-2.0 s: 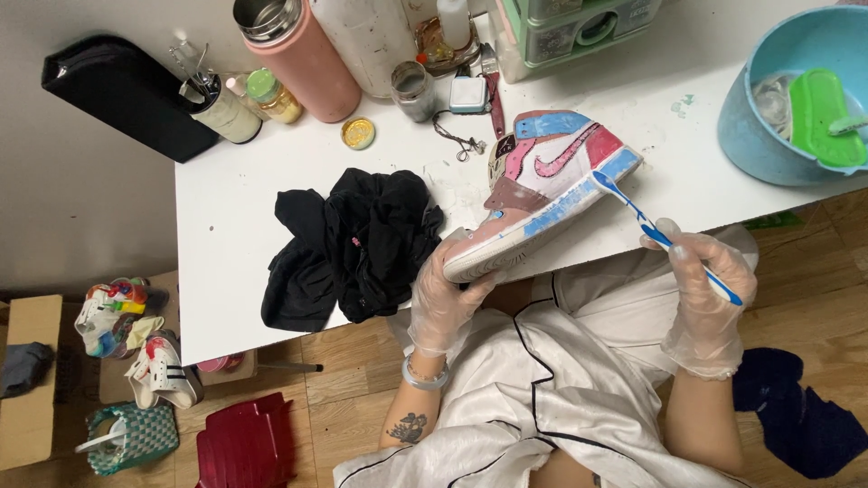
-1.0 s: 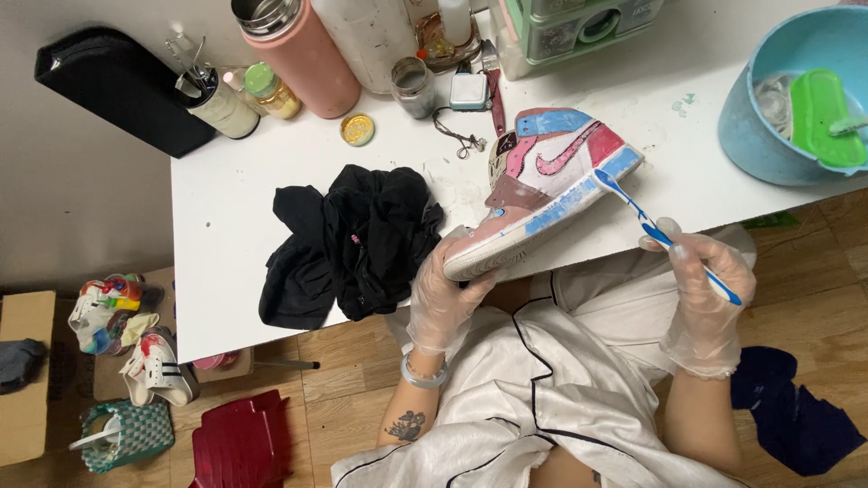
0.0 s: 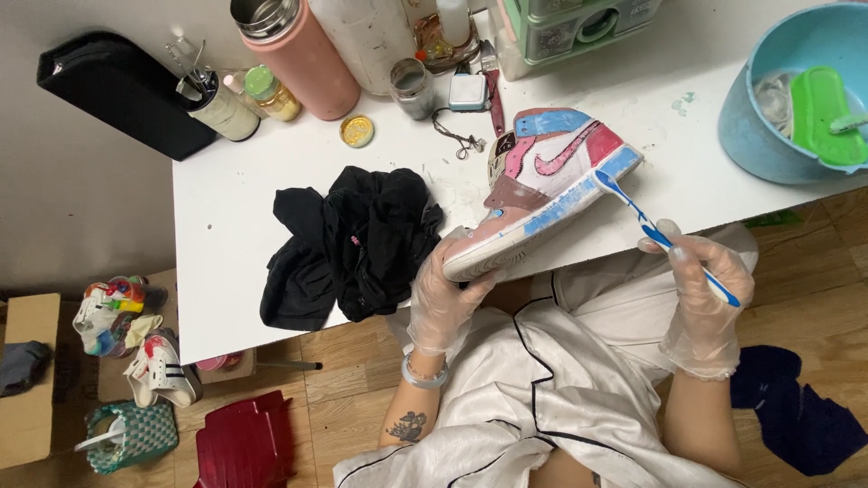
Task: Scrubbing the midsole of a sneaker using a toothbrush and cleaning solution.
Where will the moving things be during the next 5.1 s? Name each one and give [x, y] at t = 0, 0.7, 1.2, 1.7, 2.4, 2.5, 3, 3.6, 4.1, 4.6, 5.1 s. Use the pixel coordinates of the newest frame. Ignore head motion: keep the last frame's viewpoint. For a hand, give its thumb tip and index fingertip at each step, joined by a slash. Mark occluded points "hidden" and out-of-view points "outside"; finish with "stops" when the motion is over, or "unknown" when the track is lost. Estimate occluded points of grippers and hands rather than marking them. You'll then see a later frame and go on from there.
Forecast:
blue and white toothbrush: [663, 240] [664, 240] [662, 240] [654, 243] [654, 245] [662, 238] [644, 244] [633, 250] [661, 229] [628, 247] [651, 238]
right hand: [676, 256]/[675, 239] [675, 255]/[674, 241] [674, 254]/[674, 241] [666, 260]/[665, 245] [666, 265]/[667, 244] [671, 254]/[673, 238] [648, 259]/[652, 247] [648, 263]/[648, 250] [659, 249]/[659, 242] [639, 259]/[642, 244] [657, 257]/[658, 242]

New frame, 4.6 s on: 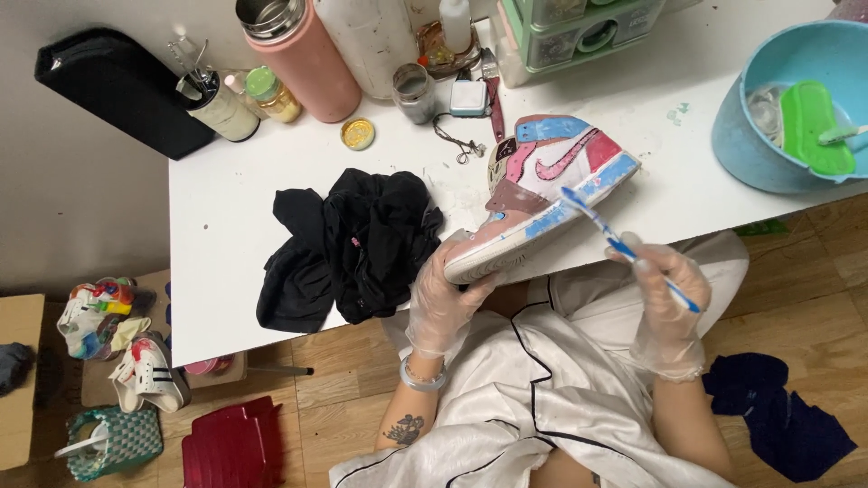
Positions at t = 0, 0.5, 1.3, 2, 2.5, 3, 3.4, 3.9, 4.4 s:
blue and white toothbrush: [627, 252] [649, 243] [652, 239] [629, 251] [651, 234] [637, 244] [645, 228] [642, 236] [637, 249]
right hand: [637, 264]/[640, 250] [654, 263]/[656, 247] [649, 260]/[652, 248] [639, 265]/[642, 252] [653, 262]/[650, 241] [645, 258]/[645, 239] [649, 251]/[650, 234] [644, 258]/[647, 243] [650, 263]/[651, 249]

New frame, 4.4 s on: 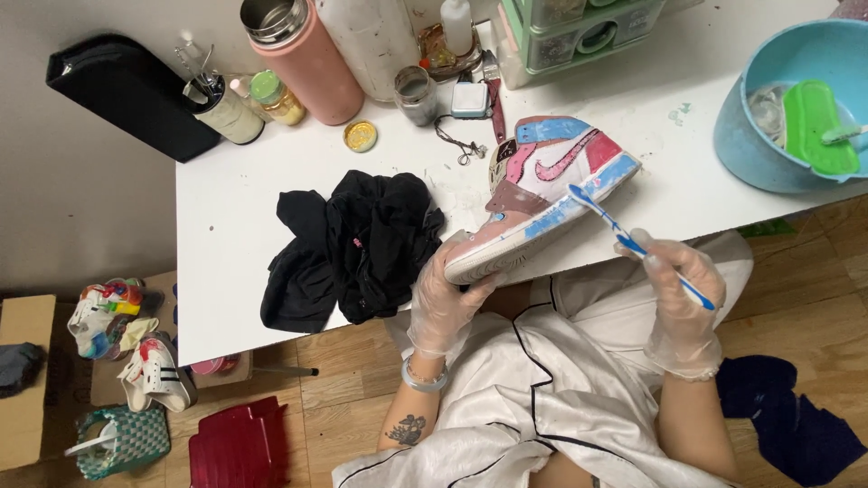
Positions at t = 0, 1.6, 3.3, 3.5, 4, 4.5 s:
blue and white toothbrush: [637, 248] [660, 232] [835, 118] [687, 219] [650, 236] [656, 229]
right hand: [650, 262]/[652, 248] [661, 256]/[662, 236] [816, 169]/[839, 129] [712, 247]/[711, 209] [656, 246]/[678, 255] [664, 250]/[661, 230]

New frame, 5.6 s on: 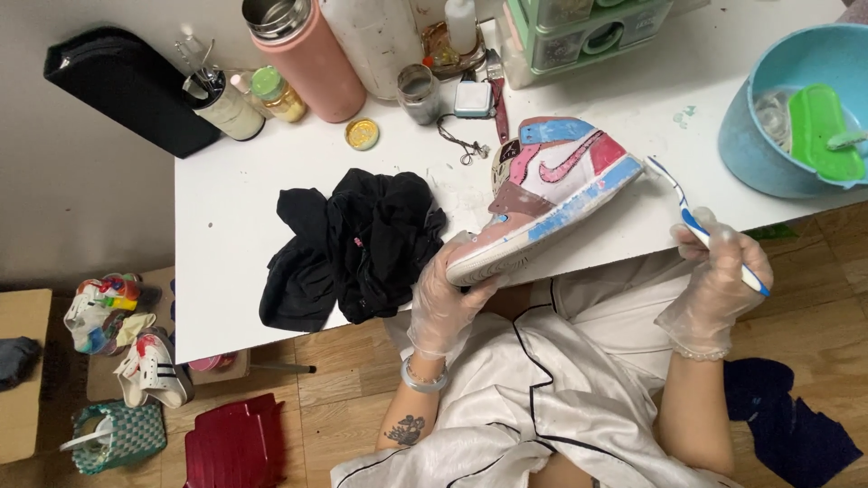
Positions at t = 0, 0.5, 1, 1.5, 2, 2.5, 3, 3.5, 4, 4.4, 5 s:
blue and white toothbrush: [700, 230] [694, 225] [696, 230] [697, 225] [694, 228] [685, 225] [684, 218] [678, 214] [674, 225] [663, 236] [662, 227]
right hand: [719, 228]/[713, 225] [709, 224]/[703, 216] [714, 226]/[708, 227] [710, 217]/[708, 219] [711, 225]/[706, 217] [691, 215]/[686, 206] [701, 215]/[693, 205] [690, 213]/[681, 199] [686, 227]/[682, 219] [677, 243]/[671, 239] [671, 235]/[669, 224]

